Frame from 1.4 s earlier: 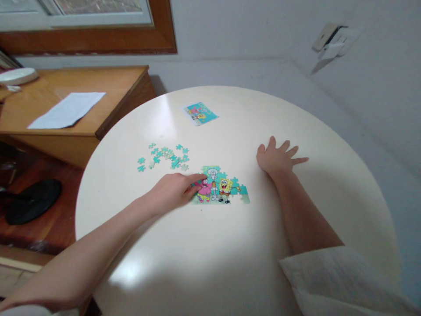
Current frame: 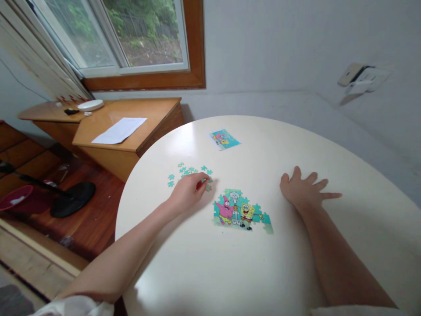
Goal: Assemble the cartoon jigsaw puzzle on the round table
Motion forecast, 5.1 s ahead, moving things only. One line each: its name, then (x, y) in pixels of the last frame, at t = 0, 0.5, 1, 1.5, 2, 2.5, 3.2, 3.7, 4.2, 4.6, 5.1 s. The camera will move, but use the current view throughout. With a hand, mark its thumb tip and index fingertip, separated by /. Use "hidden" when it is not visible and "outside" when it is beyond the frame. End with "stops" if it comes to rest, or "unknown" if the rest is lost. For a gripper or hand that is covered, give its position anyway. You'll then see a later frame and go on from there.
pale green jigsaw piece: (209, 188) (209, 188) (209, 188) (209, 188) hidden hidden (200, 184) (210, 183) (215, 193) (222, 200) (229, 208)
left hand: (204, 183)/(210, 182) (182, 167)/(188, 164) (192, 175)/(196, 174) (207, 191)/(208, 184) (204, 188)/(208, 187) (204, 189)/(205, 186) (203, 187)/(204, 188) (209, 182)/(213, 182) (215, 189)/(218, 186) (224, 196)/(220, 189) (232, 204)/(225, 196)

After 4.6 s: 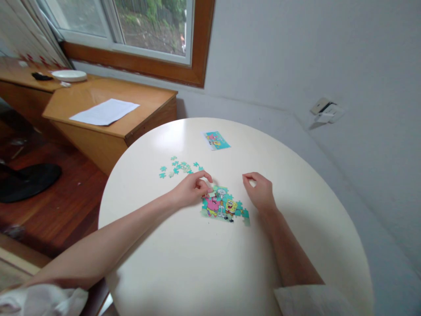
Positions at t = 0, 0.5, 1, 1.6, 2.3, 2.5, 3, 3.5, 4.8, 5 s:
pale green jigsaw piece: (212, 194) (218, 201) (219, 203) (225, 198) stops
left hand: (214, 191)/(210, 185) (221, 198)/(214, 191) (225, 200)/(217, 193) (222, 193)/(216, 193) (219, 196)/(220, 199) stops
right hand: (245, 177)/(241, 178) (227, 200)/(223, 201) (226, 203)/(222, 203) (232, 199)/(230, 202) stops

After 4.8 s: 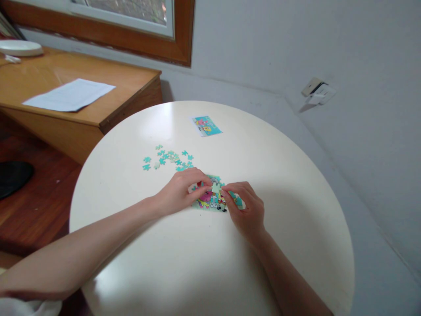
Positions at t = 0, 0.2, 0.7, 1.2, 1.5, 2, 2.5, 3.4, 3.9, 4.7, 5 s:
right hand: (225, 191)/(222, 193) (225, 190)/(222, 193) (225, 190)/(222, 193) (225, 191)/(223, 193) (225, 191)/(223, 193) (225, 192)/(223, 194) (225, 191)/(223, 194) (224, 191)/(222, 194) (225, 192)/(220, 186) (217, 195)/(215, 183) (218, 194)/(214, 186)

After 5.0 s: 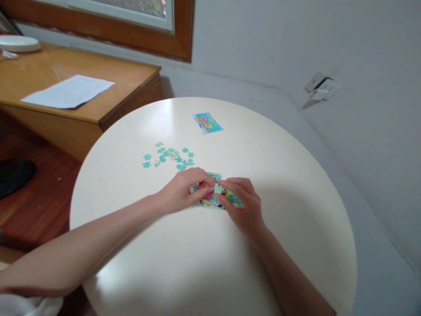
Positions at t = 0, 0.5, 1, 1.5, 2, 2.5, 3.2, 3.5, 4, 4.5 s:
pale green jigsaw piece: (218, 189) (218, 188) (218, 188) (218, 189) (218, 190) (218, 191) (217, 191) (212, 197) hidden hidden
right hand: (219, 192)/(216, 184) (219, 192)/(216, 184) (220, 193)/(215, 181) (220, 193)/(215, 186) (220, 195)/(215, 187) (221, 194)/(214, 185) (222, 195)/(213, 186) (222, 196)/(211, 190) (205, 207)/(205, 199) (213, 195)/(210, 199)

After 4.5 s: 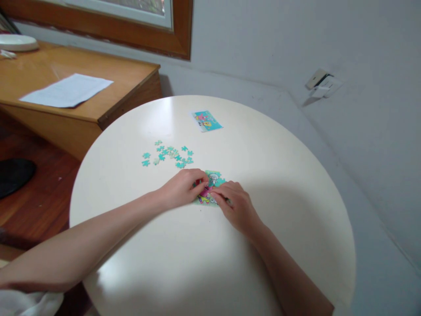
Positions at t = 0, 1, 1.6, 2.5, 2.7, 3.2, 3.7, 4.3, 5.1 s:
left hand: (205, 183)/(208, 188) (211, 187)/(215, 183) (210, 183)/(218, 181) (213, 186)/(217, 183) (214, 188)/(218, 184) (215, 189)/(217, 186) (214, 191)/(218, 190) (216, 189)/(219, 185) (217, 189)/(219, 185)
right hand: (212, 193)/(209, 197) (219, 188)/(216, 181) (223, 189)/(217, 181) (226, 189)/(219, 186) (227, 189)/(219, 186) (225, 190)/(219, 185) (226, 190)/(219, 180) (222, 191)/(221, 190) (224, 190)/(219, 191)

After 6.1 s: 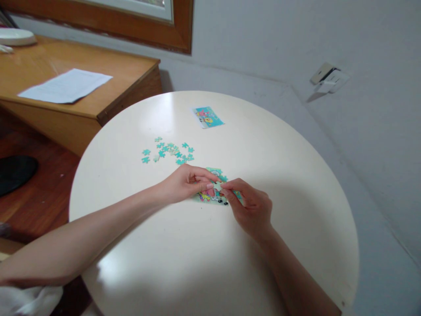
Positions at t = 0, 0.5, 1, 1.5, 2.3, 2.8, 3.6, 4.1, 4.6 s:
pale green jigsaw piece: (218, 186) (217, 186) (218, 186) (217, 186) (218, 188) (216, 188) (216, 185) (229, 179) (236, 193)
left hand: (219, 189)/(219, 185) (219, 189)/(220, 185) (219, 189)/(220, 185) (218, 188)/(220, 185) (217, 189)/(220, 184) (217, 189)/(222, 187) (215, 188)/(223, 177) (214, 186)/(222, 178) (208, 186)/(216, 186)
right hand: (225, 188)/(221, 191) (224, 191)/(220, 191) (227, 188)/(221, 191) (225, 191)/(220, 191) (222, 191)/(218, 187) (220, 191)/(217, 190) (220, 189)/(214, 183) (232, 181)/(230, 179) (235, 194)/(237, 195)

